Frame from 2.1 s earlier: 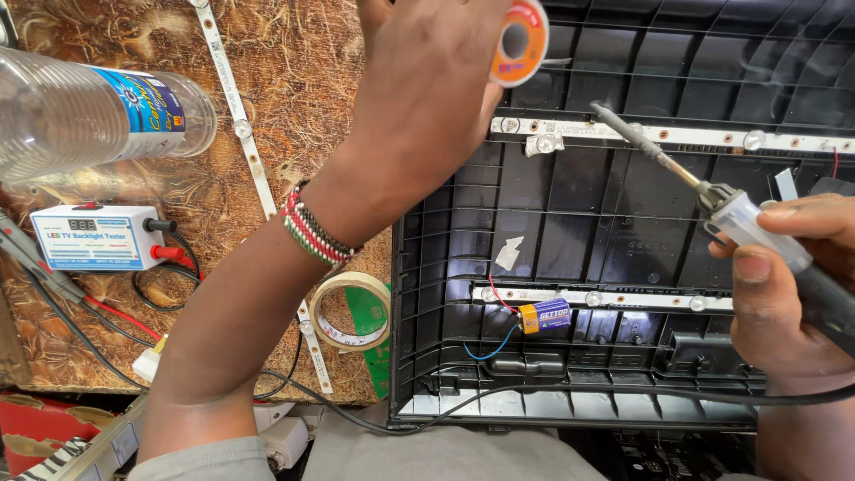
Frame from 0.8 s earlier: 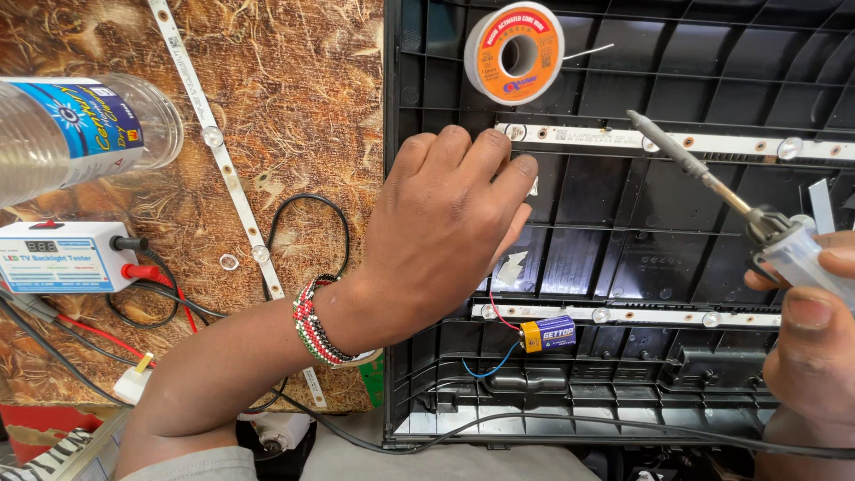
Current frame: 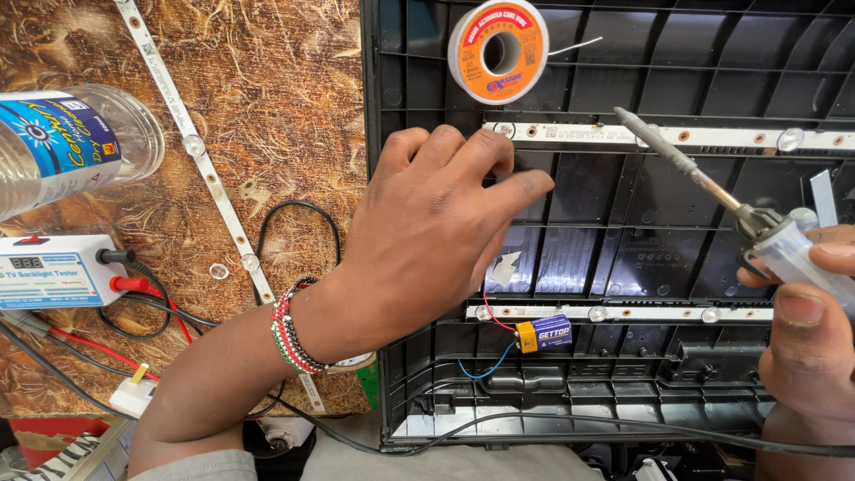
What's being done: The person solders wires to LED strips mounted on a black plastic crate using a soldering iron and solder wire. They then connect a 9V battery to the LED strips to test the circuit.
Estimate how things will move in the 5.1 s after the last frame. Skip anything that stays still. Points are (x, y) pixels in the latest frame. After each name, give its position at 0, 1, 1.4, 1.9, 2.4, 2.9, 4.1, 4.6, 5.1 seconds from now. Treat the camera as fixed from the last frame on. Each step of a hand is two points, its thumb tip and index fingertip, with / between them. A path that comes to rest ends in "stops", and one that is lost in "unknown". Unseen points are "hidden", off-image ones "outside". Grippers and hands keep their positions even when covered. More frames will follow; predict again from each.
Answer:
orange solder wire spool: (498, 52) (498, 52) (498, 52) (498, 52) (498, 52) (498, 52) (491, 94) (496, 120) (501, 137)
soldering iron: (767, 234) (770, 237) (764, 235) (761, 232) (762, 232) (763, 229) (758, 196) (753, 201) (733, 204)
left hand: (493, 209)/(533, 196) (527, 158)/(509, 148) (517, 157)/(519, 118) (513, 147)/(497, 148) (507, 150)/(501, 132) (509, 153)/(506, 125) (503, 143)/(515, 77) (499, 159)/(482, 116) (490, 172)/(471, 141)
right hand: (800, 310)/(818, 254) (802, 295)/(825, 257) (799, 305)/(816, 252) (798, 297)/(813, 248) (794, 300)/(808, 247) (797, 294)/(808, 243) (796, 257)/(804, 211) (790, 257)/(794, 216) (796, 250)/(779, 205)

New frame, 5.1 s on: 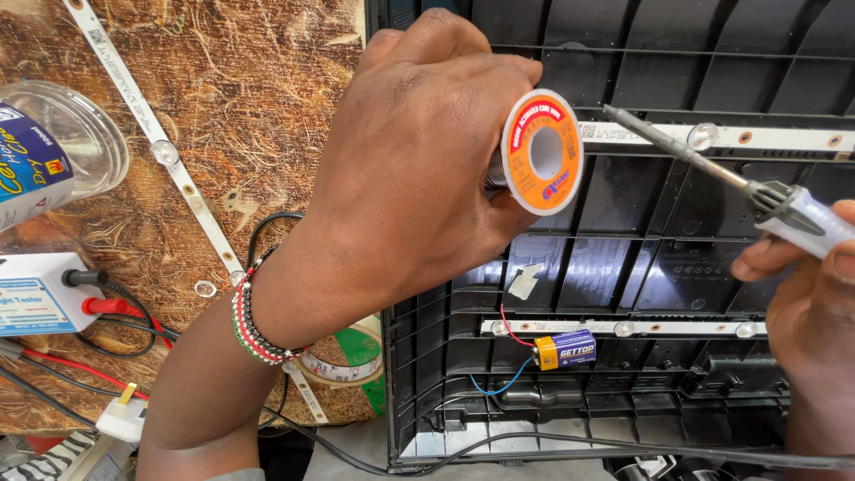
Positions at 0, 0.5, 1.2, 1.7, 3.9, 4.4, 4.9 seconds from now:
orange solder wire spool: (540, 152) (540, 143) (541, 141) (549, 138) (552, 149) (542, 154) (525, 165)
soldering iron: (780, 207) (757, 215) (777, 228) (795, 232) hidden (775, 238) (751, 227)
left hand: (523, 191)/(505, 159) (529, 188)/(528, 143) (545, 175)/(513, 152) (538, 169)/(508, 148) (539, 176)/(507, 166) (527, 170)/(515, 158) (552, 215)/(584, 109)
right hand: (854, 263)/(832, 209) (828, 278)/(812, 220) (818, 281)/(824, 250) (814, 296)/(791, 275) unknown

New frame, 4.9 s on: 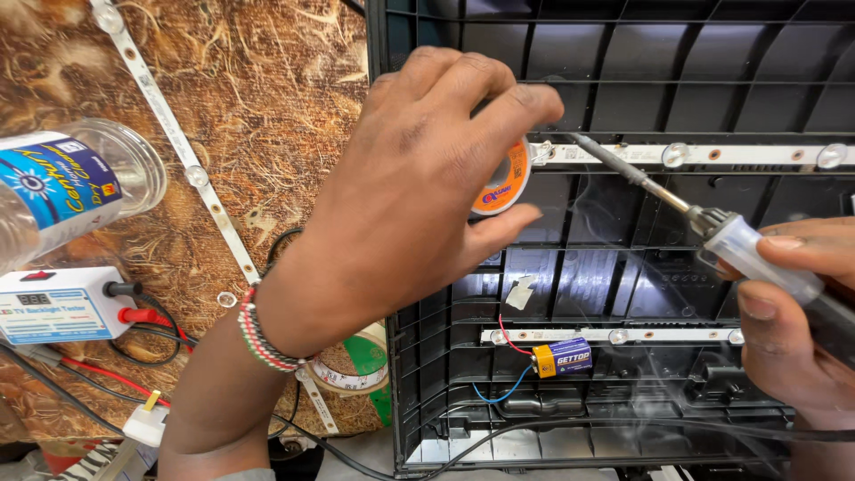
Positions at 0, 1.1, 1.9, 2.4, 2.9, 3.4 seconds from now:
soldering iron: (721, 231) (785, 189) (714, 85) (638, 53) (674, 101) (620, 167)
small LED strip piece with lens: (540, 152) (530, 153) (520, 154) (522, 155) (523, 156) hidden
left hand: (529, 221)/(543, 126) (514, 155)/(508, 152) (499, 157)/(494, 151) (498, 154)/(495, 158) (494, 148)/(495, 159) (517, 146)/(498, 158)
right hand: (760, 286)/(774, 254) (761, 288)/(725, 250) (551, 161)/(610, 198) (528, 158)/(572, 181) (544, 170)/(586, 207) (539, 170)/(585, 227)

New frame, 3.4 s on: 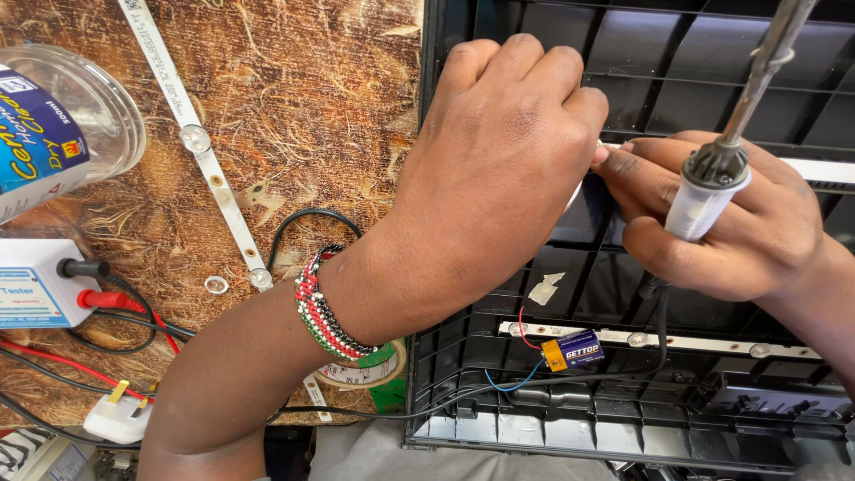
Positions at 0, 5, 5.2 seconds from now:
soldering iron: (711, 176) (782, 264) (735, 301)
left hand: (591, 139)/(569, 152) (566, 146)/(555, 165) (555, 148)/(547, 164)
right hand: (606, 168)/(658, 239) (802, 310)/(778, 261) (738, 344)/(785, 350)

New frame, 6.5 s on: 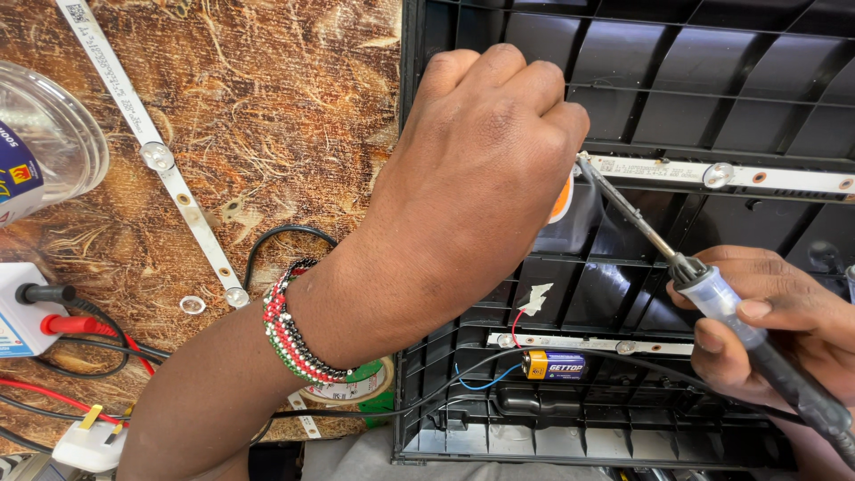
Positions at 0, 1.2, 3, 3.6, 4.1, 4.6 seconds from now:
orange solder wire spool: (561, 196) (561, 196) (514, 279) (534, 255) (517, 259) (518, 255)
soldering iron: (697, 281) (756, 296) (850, 203) (806, 240) (751, 239) (751, 242)
small LED strip piece with lens: (581, 164) (598, 151) stops
left hand: (550, 156)/(546, 173) (494, 182)/(593, 134) (567, 220)/(508, 248) (519, 152)/(486, 231) (516, 167)/(481, 232) (512, 159)/(470, 235)
right hand: (714, 326)/(750, 314) (802, 342)/(730, 303) (849, 249)/(854, 210) (797, 290)/outside (817, 289)/(802, 260) (817, 320)/(826, 245)

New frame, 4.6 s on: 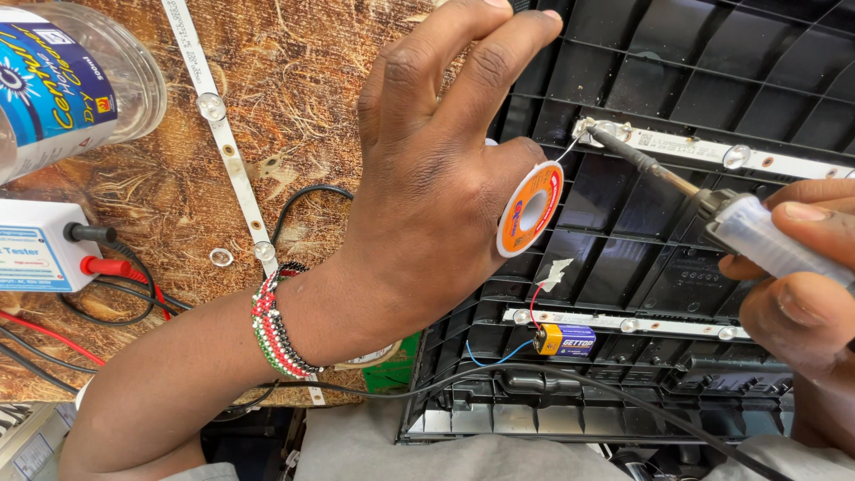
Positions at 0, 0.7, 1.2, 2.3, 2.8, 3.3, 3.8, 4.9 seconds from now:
orange solder wire spool: (529, 208) (530, 208) (530, 208) (535, 204) (540, 203) (537, 205) (556, 219) hidden
soldering iron: (732, 218) (724, 223) (722, 223) (723, 226) (728, 228) (789, 237) (743, 104) (706, 75)
left hand: (528, 124)/(487, 191) (523, 121)/(486, 192) (525, 119)/(486, 189) (520, 130)/(491, 189) (526, 137)/(497, 190) (534, 132)/(510, 178) (564, 327)/(608, 127) (591, 108)/(587, 116)
right hand: (786, 284)/(796, 221) (783, 284)/(793, 219) (778, 284)/(786, 225) (776, 290)/(793, 230) (758, 305)/(788, 324) (829, 347)/(800, 263) (642, 169)/(654, 198) (626, 135)/(645, 171)

